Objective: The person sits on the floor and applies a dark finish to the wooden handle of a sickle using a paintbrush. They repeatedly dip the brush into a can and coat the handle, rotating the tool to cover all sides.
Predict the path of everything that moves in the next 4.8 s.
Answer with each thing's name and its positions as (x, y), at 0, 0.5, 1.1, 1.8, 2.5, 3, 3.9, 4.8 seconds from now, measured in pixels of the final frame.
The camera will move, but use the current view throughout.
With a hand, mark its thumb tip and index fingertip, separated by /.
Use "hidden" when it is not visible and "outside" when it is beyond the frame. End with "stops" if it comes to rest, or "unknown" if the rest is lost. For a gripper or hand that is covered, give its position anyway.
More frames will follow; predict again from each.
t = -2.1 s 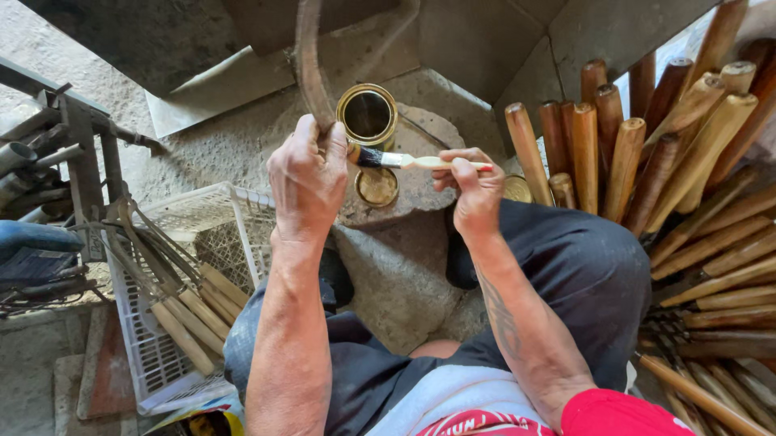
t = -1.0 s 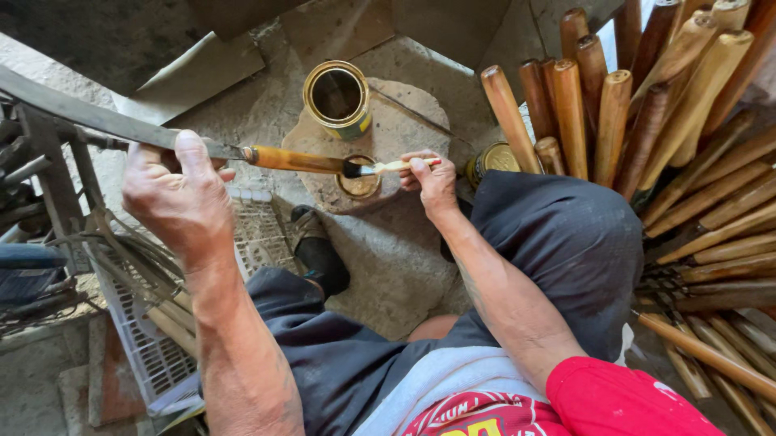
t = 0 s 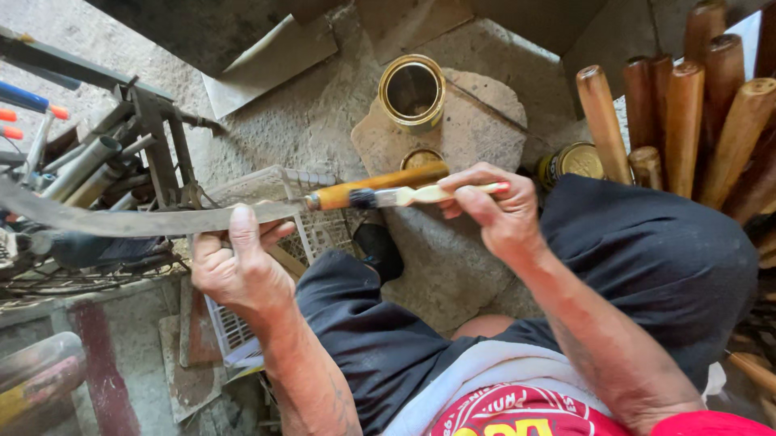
sickle with wooden handle: (224, 219) (221, 218) (226, 189) (148, 154) (290, 146) (326, 141) (213, 169) (168, 152)
paintbrush with red-tipped cream handle: (424, 194) (484, 175) (435, 178) (477, 179) (454, 178) (469, 171) (472, 170) (458, 173)
left hand: (238, 209)/(235, 200) (211, 213)/(205, 211) (241, 185)/(229, 183) (82, 153)/(95, 139) (315, 149)/(306, 150) (349, 153)/(337, 150) (180, 177)/(166, 166) (167, 145)/(143, 131)
right hand: (464, 192)/(448, 187) (516, 165)/(502, 163) (481, 164)/(459, 164) (508, 171)/(494, 169) (475, 171)/(460, 170) (522, 159)/(496, 157) (518, 151)/(499, 156) (523, 175)/(495, 166)

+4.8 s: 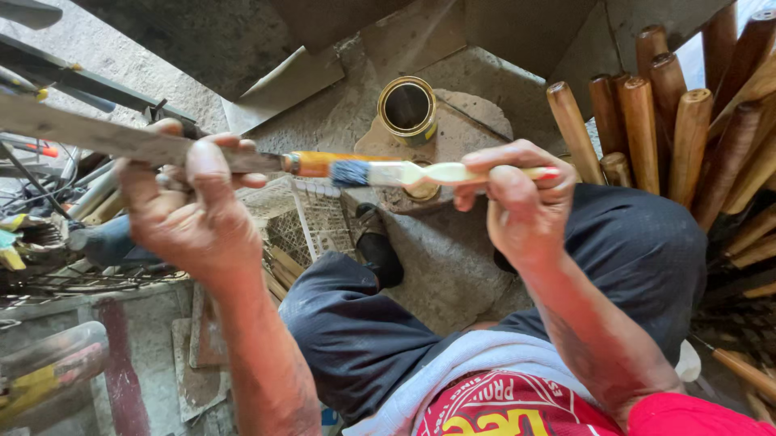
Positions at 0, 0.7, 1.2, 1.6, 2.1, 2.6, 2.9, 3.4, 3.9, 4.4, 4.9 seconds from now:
sickle with wooden handle: (200, 154) (215, 148) (198, 144) (247, 151) (253, 157) (234, 161) (211, 170) (197, 169) (246, 169) (279, 180) (278, 173)
paintbrush with red-tipped cream handle: (444, 174) (453, 189) (470, 190) (435, 185) (424, 149) (455, 188) (471, 205) (470, 216) (426, 194) (421, 168) (427, 168)
left hand: (200, 148)/(182, 136) (188, 134)/(164, 128) (168, 132)/(145, 127) (245, 146)/(234, 139) (263, 171)/(260, 147) (221, 182)/(210, 148) (170, 184)/(160, 149) (149, 184)/(143, 153) (237, 188)/(231, 153) (282, 199)/(292, 173) (286, 197)/(294, 167)
right hand: (499, 175)/(476, 168) (485, 188)/(470, 185) (491, 186)/(480, 183) (451, 175)/(437, 176) (470, 133)/(446, 137) (499, 171)/(479, 176) (506, 189)/(488, 194) (487, 204)/(475, 208) (442, 176)/(429, 184) (460, 142)/(437, 151) (472, 146)/(451, 152)

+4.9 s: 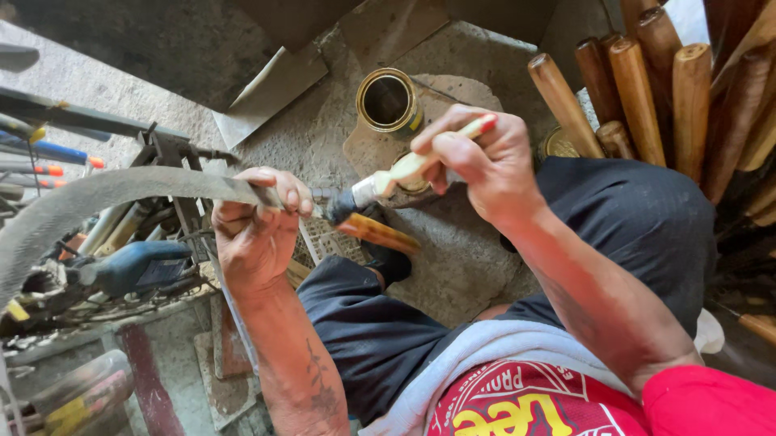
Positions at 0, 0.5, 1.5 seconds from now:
sickle with wooden handle: (255, 194) (256, 172) (232, 164)
left hand: (266, 216)/(270, 185) (265, 173)/(256, 176) (240, 162)/(232, 168)
right hand: (450, 138)/(429, 147) (445, 139)/(426, 145) (435, 168)/(417, 168)

